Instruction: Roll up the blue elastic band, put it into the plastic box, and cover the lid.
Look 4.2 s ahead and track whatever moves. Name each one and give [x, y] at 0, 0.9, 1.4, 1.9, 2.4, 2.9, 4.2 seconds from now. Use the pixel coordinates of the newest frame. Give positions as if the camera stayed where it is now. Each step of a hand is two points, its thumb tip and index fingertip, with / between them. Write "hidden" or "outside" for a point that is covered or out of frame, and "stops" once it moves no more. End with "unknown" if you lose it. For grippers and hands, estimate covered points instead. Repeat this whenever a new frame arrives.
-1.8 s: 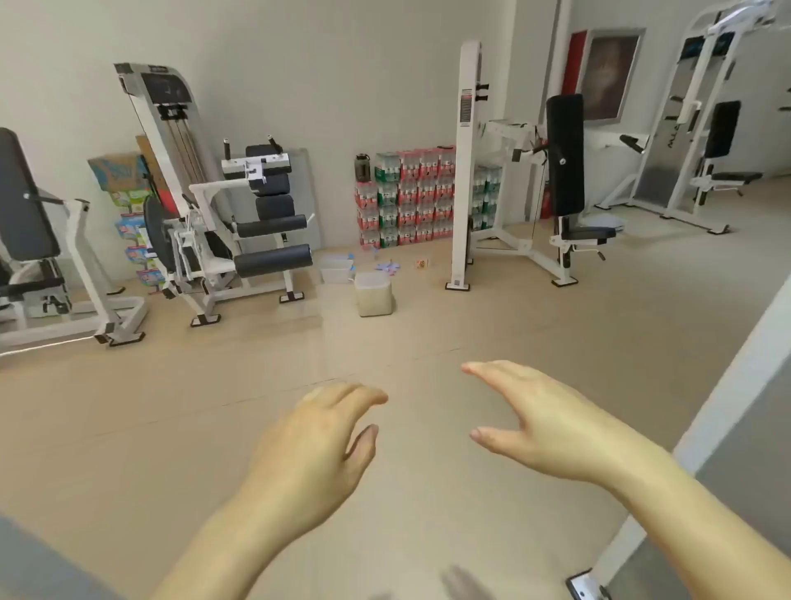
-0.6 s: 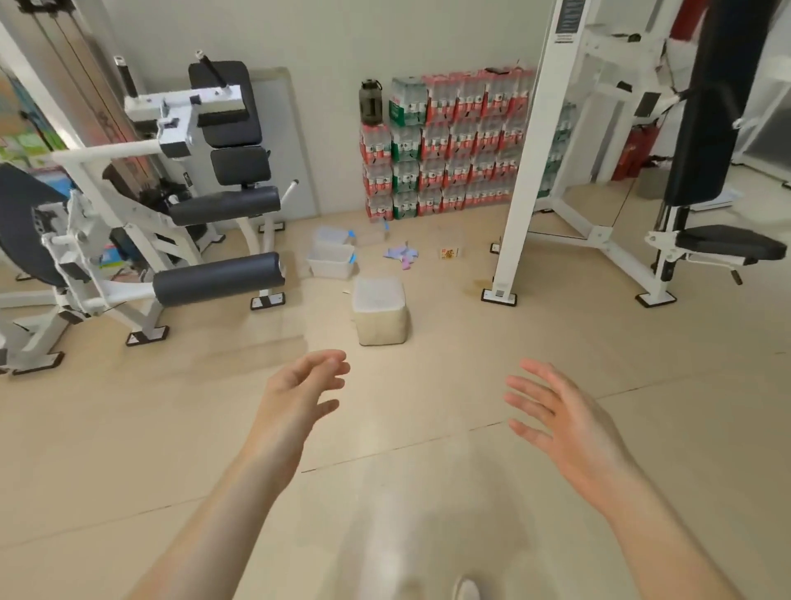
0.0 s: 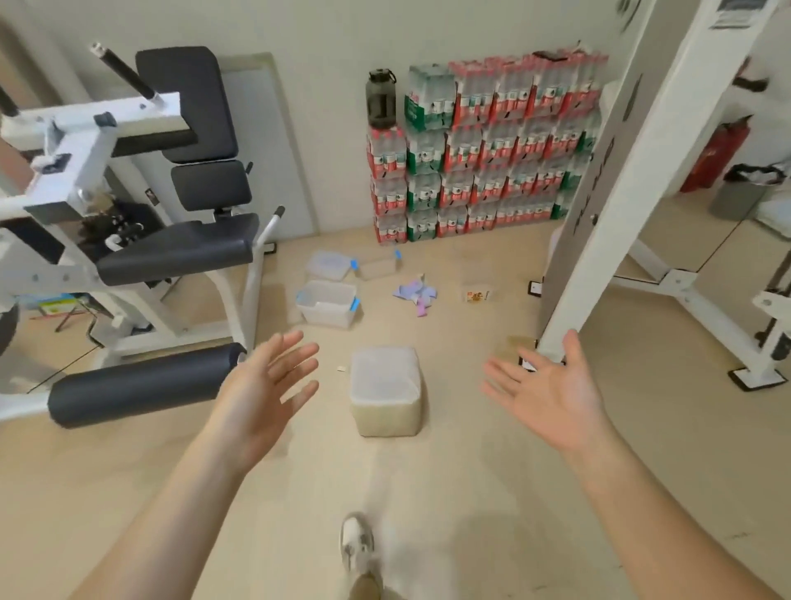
blue elastic band: [414, 293] [414, 293] [414, 293] [411, 301] [421, 267] [428, 248] [423, 320]
pink elastic band: [420, 308] [420, 308] [420, 308] [421, 308] [407, 267] [399, 257] [384, 261]
pale gray elastic band: hidden [419, 275] [419, 275] [415, 297] [408, 264] [403, 245] [380, 225]
left hand: [284, 338]/[306, 336] [357, 215]/[363, 216] [373, 258]/[378, 258] [404, 299]/[406, 293] [399, 256]/[400, 260] [399, 235]/[400, 225] [383, 211]/[381, 209]
right hand: [558, 328]/[513, 344] [452, 195]/[458, 203] [428, 248]/[435, 246] [415, 291]/[417, 282] [417, 259]/[418, 256] [408, 236]/[407, 235] [379, 252]/[377, 252]

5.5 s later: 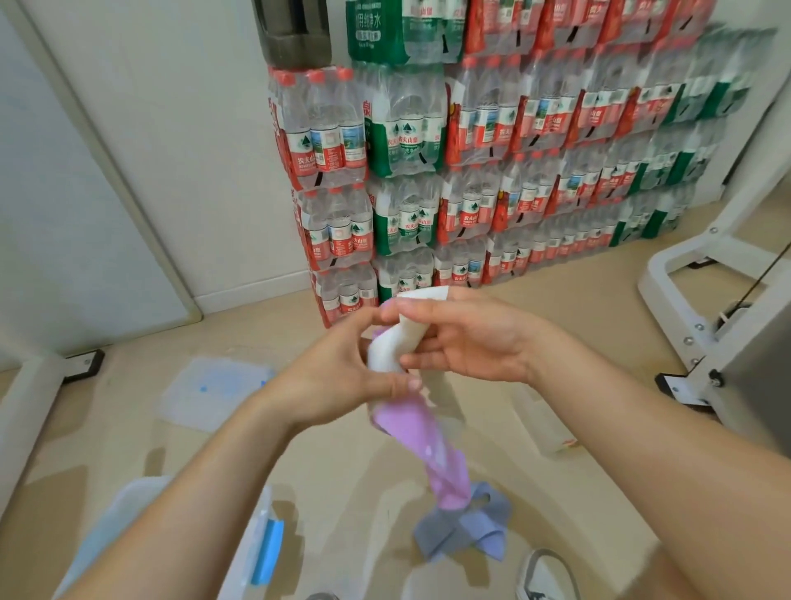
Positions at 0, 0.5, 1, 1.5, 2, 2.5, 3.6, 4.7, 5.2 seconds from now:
blue elastic band: [467, 526] [467, 526] [467, 526] [467, 526] [467, 526] [467, 526] [458, 515] [321, 338] [364, 415]
pink elastic band: [424, 439] [381, 393] [434, 404] [382, 445] [274, 467] outside outside hidden hidden
pale gray elastic band: [398, 336] [356, 340] [307, 392] [330, 474] [323, 486] [314, 500] stops
left hand: [418, 383]/[413, 327] [340, 283]/[350, 324] [301, 341]/[292, 364] [287, 510]/[301, 475] [273, 483]/[286, 462] outside [412, 582]/[434, 535] [313, 307]/[315, 318] [296, 295]/[306, 305]
right hand: [393, 312]/[378, 315] [378, 385]/[350, 363] [415, 381]/[401, 375] [379, 437]/[365, 433] [287, 492]/[262, 473] [241, 530]/[223, 518] [456, 535]/[444, 486] [334, 314]/[322, 291] [331, 304]/[312, 304]

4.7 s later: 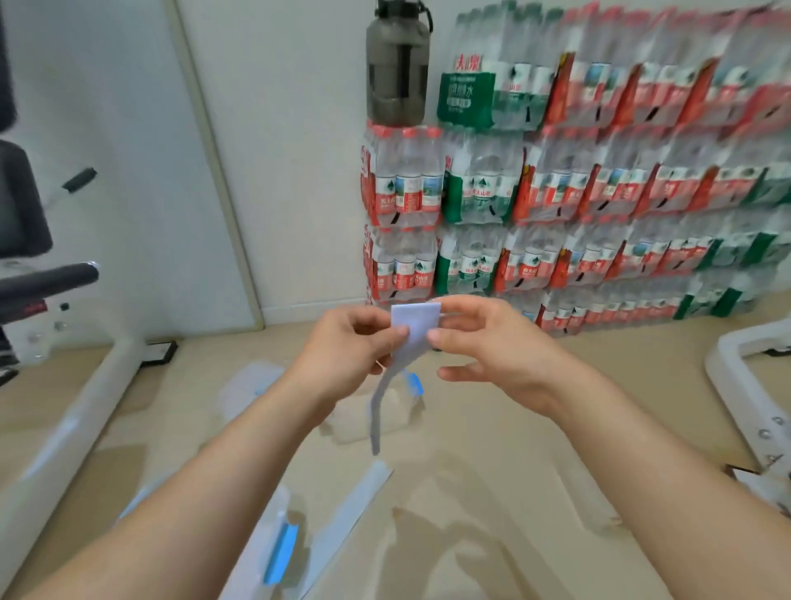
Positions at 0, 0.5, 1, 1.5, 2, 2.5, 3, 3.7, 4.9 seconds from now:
blue elastic band: [398, 359] [429, 435] [361, 354] [398, 384] [427, 396] [436, 380] [410, 420] [423, 389] [412, 419]
left hand: [405, 329]/[408, 339] [397, 317]/[406, 327] [245, 257]/[256, 257] [286, 401]/[290, 391] [422, 322]/[428, 317] [411, 317]/[425, 316] [410, 330]/[417, 328] [418, 321]/[419, 317] [396, 343]/[413, 336]
right hand: [425, 338]/[415, 317] [423, 329]/[406, 327] [415, 410]/[403, 403] [447, 317]/[449, 290] [428, 335]/[424, 326] [430, 323]/[420, 313] [426, 330]/[419, 321] [432, 322]/[419, 310] [426, 337]/[415, 334]

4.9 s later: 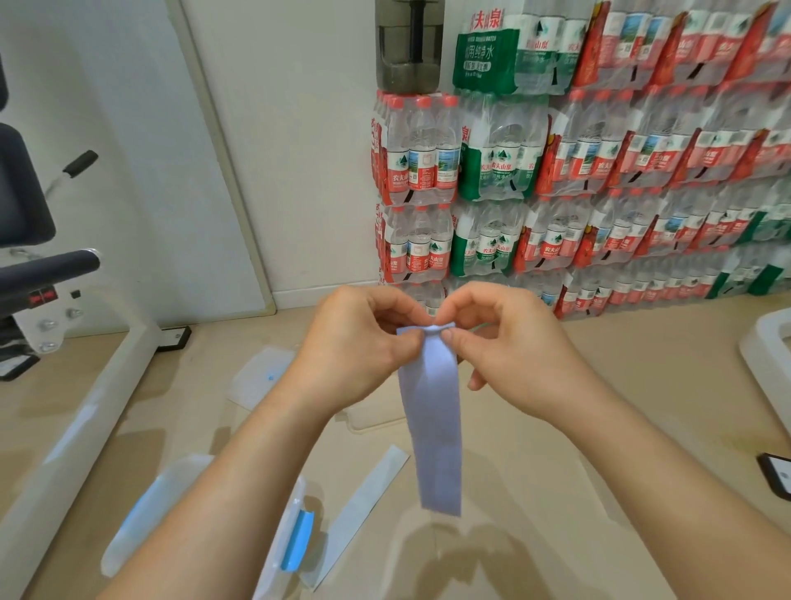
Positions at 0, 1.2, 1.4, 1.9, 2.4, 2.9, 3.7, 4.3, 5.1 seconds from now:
blue elastic band: [434, 418] [446, 389] [433, 412] [451, 391] [439, 397] [437, 380] [432, 386] [468, 414] [453, 396]
left hand: [415, 336]/[435, 328] [422, 321]/[445, 313] [418, 326]/[445, 320] [449, 330]/[445, 320] [433, 317]/[435, 297] [428, 326]/[446, 322] [433, 355]/[425, 328] [481, 402]/[498, 330] [432, 398]/[462, 290]
right hand: [450, 329]/[437, 325] [447, 316]/[440, 309] [449, 331]/[439, 318] [444, 328]/[446, 319] [446, 323]/[448, 306] [442, 324]/[440, 315] [435, 335]/[441, 316] [472, 338]/[457, 286] [444, 350]/[453, 315]

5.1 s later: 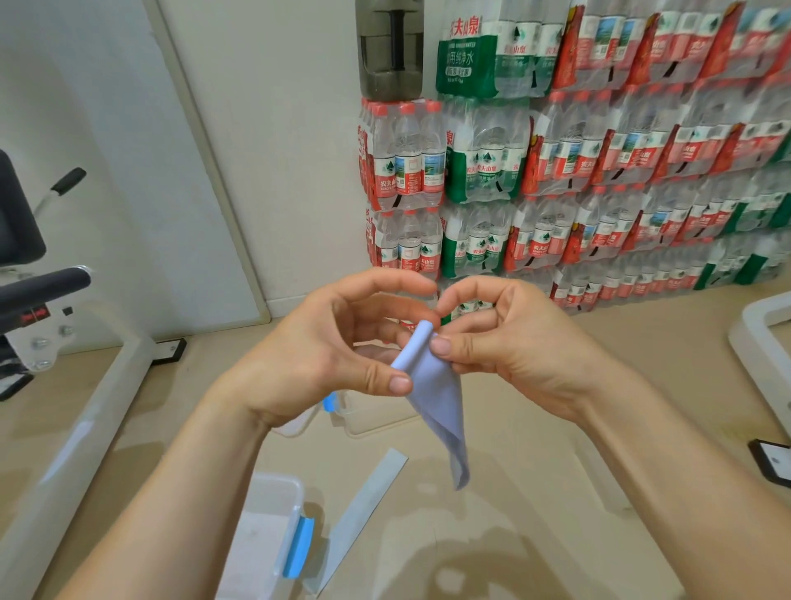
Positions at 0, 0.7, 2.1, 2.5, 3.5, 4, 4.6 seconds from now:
blue elastic band: [436, 396] [432, 405] [417, 393] [407, 384] [417, 377] [409, 373] [435, 378]
left hand: [414, 398]/[441, 293] [408, 384]/[434, 290] [412, 316]/[429, 313] [411, 309]/[418, 309] [420, 313]/[416, 300] [422, 316]/[417, 302] [428, 318]/[424, 301]
right hand: [428, 351]/[435, 317] [417, 340]/[412, 335] [432, 323]/[431, 308] [434, 305]/[428, 294] [428, 312]/[423, 310] [437, 308]/[424, 296] [440, 318]/[437, 302]

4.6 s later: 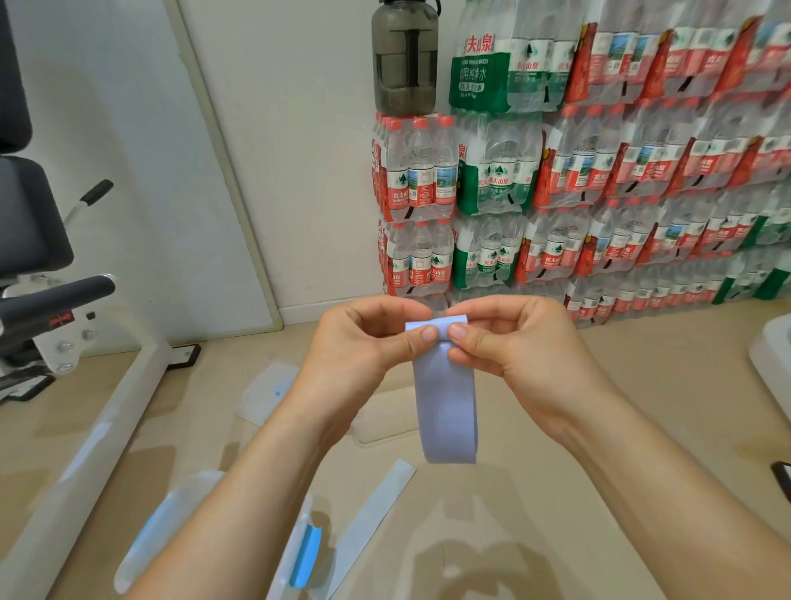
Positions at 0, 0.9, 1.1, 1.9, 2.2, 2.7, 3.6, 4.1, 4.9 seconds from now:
blue elastic band: [444, 391] [428, 390] [430, 388] [456, 426] [460, 415] [445, 387] [428, 371] [420, 383] [411, 384]
left hand: [438, 332]/[433, 315] [428, 346]/[425, 323] [431, 329]/[433, 323] [453, 453]/[441, 368] [443, 424]/[436, 335] [442, 405]/[451, 305] [419, 362]/[423, 328] [413, 358]/[434, 325] [399, 355]/[413, 345]
right hand: [449, 332]/[446, 316] [438, 337]/[436, 322] [440, 342]/[441, 319] [458, 386]/[435, 331] [437, 363]/[421, 336] [427, 347]/[441, 318] [419, 339]/[437, 308] [413, 357]/[425, 318] [405, 355]/[407, 351]

